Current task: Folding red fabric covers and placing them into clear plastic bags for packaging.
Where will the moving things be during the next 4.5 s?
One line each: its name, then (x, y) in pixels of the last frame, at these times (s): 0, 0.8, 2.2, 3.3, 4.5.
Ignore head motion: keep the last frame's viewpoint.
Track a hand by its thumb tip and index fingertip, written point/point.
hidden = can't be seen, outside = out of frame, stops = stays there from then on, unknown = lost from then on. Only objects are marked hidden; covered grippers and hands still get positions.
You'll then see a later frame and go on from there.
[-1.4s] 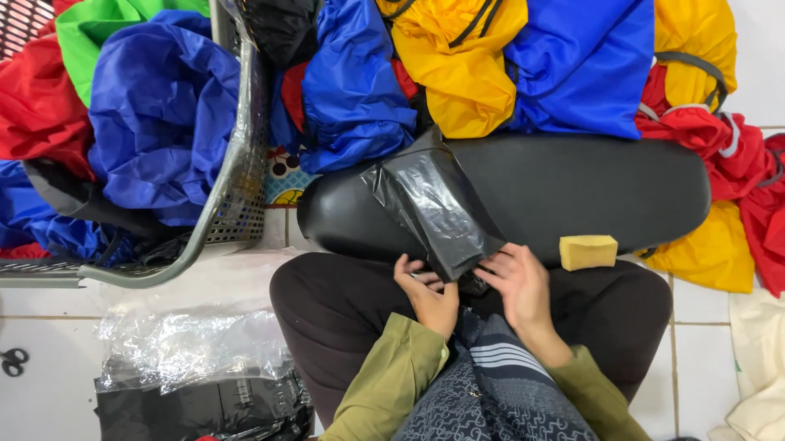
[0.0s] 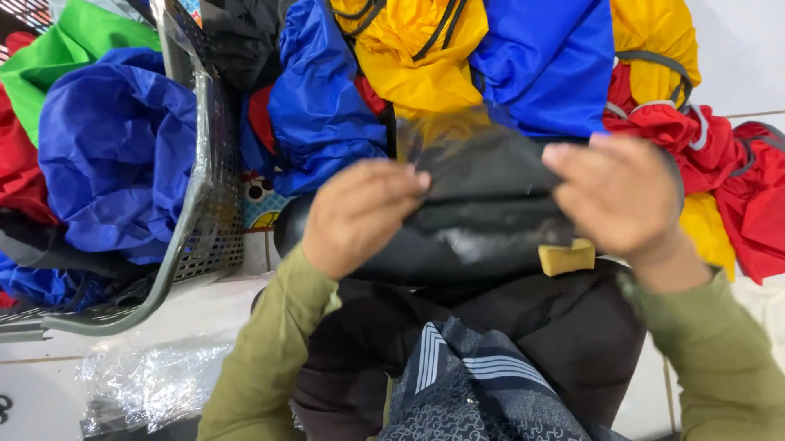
black fabric cover in clear plastic bag: (488, 186) (448, 215) (447, 203) (449, 184) (458, 217)
left hand: (416, 206)/(412, 202) (392, 273)/(446, 246) (413, 212)/(411, 208) (465, 209)/(465, 174) (442, 217)/(440, 210)
right hand: (555, 197)/(558, 194) (479, 255)/(441, 255) (474, 219)/(485, 222) (445, 213)/(463, 169) (436, 275)/(436, 251)

